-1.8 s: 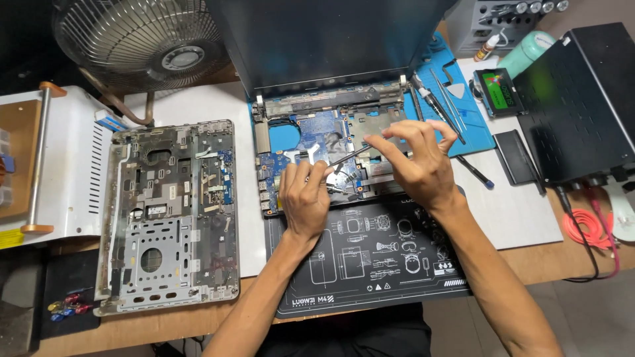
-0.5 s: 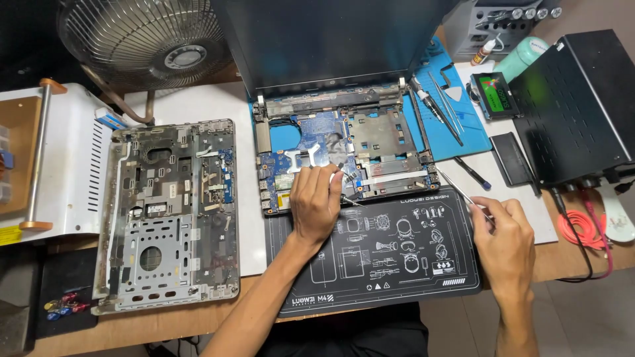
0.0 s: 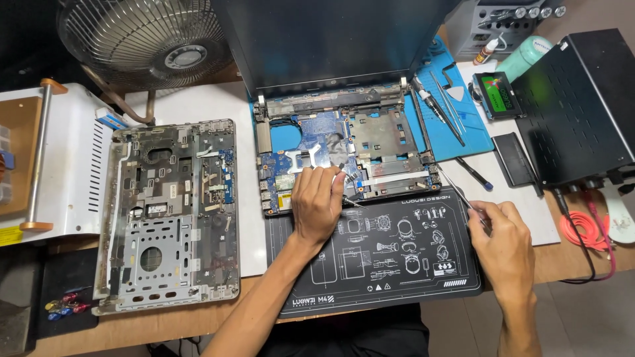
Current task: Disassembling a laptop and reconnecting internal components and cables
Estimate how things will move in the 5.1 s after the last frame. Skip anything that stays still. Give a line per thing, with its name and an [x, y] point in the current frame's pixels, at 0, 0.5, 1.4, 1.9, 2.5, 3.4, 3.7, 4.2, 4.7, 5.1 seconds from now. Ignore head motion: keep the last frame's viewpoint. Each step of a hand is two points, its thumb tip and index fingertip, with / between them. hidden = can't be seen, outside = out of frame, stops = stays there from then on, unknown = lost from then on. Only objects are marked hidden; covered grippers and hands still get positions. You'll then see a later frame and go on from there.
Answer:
thin silver metal pry tool: [461, 194] [506, 195] hidden hidden hidden [488, 168] stops
black screwdriver with blue cap: [474, 175] [474, 175] [474, 175] [472, 167] [459, 175] [447, 179] [447, 182] [445, 187] stops
left hand: [343, 175]/[339, 176] [343, 175]/[339, 177] [345, 174]/[341, 176] [345, 175]/[341, 176] [347, 176]/[342, 176] [343, 173]/[340, 176] [340, 170]/[339, 176] [321, 158]/[316, 166] [279, 129]/[280, 126] [274, 132]/[280, 115]
right hand: [474, 215]/[473, 206] [516, 211]/[516, 203] [487, 158]/[487, 158] [460, 171]/[472, 163] [458, 180]/[458, 172] [447, 183]/[449, 172] [421, 187]/[413, 174] [336, 188]/[333, 179] [300, 149]/[291, 135] [309, 150]/[301, 137]

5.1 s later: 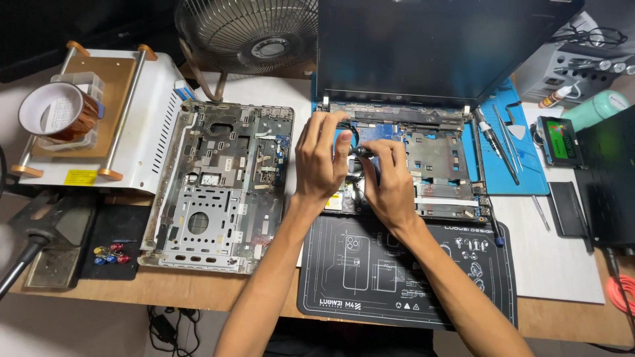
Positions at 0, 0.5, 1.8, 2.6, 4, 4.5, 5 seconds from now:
black precision screwdriver with silver cap: [361, 153] [359, 174] [368, 162] [360, 163] [319, 152] stops
left hand: [348, 135]/[351, 120] [285, 216]/[266, 203] [329, 161]/[327, 148] [358, 150]/[345, 145] [330, 136]/[306, 144] stops
right hand: [366, 158]/[363, 145] [354, 179]/[355, 163] [357, 172]/[360, 153] [347, 177]/[352, 160] [310, 160]/[326, 152] [310, 158]/[323, 146] [311, 157]/[321, 145]

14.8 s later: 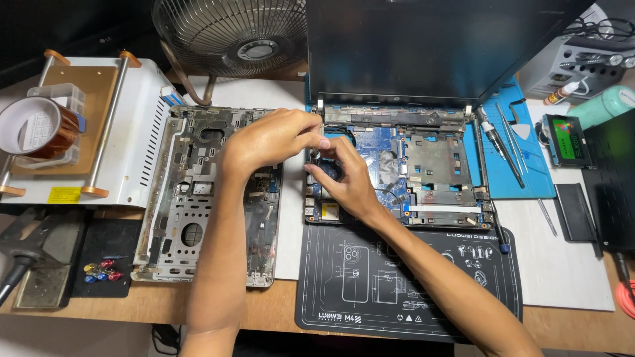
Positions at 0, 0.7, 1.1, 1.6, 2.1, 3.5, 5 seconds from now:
black precision screwdriver with silver cap: [316, 156] [316, 156] [317, 156] [315, 155] [314, 154] [317, 154] [356, 115]
left hand: [329, 138]/[306, 149] [328, 138]/[306, 149] [330, 139]/[306, 149] [329, 137]/[307, 148] [329, 137]/[306, 148] [330, 136]/[310, 146] [321, 150]/[313, 149]
right hand: [309, 164]/[317, 151] [310, 163]/[313, 152] [309, 163]/[312, 152] [307, 164]/[317, 151] [312, 163]/[315, 150] [310, 163]/[314, 153] [351, 117]/[358, 100]

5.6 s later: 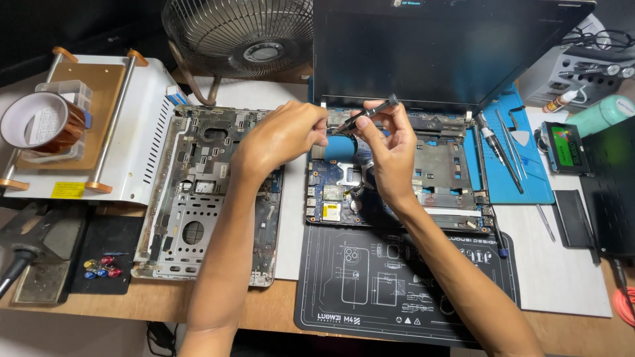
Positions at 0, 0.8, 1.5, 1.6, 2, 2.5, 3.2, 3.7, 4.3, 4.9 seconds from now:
black precision screwdriver with silver cap: [365, 115] [364, 116] [364, 115] [366, 114] [364, 147] [343, 180] [341, 180] [337, 182] stops
left hand: [326, 145]/[312, 147] [331, 138]/[326, 140] [332, 137]/[332, 133] [332, 138]/[331, 133] [331, 138]/[334, 124] [336, 148]/[325, 138] [354, 171]/[338, 151] [351, 173]/[335, 152] [348, 164]/[330, 146] [345, 163]/[328, 147]
right hand: [363, 116]/[369, 101] [361, 117]/[368, 100] [362, 117]/[369, 101] [363, 117]/[369, 101] [364, 148]/[368, 130] [338, 190]/[353, 169] [327, 192]/[334, 176] [329, 195]/[338, 178] stops

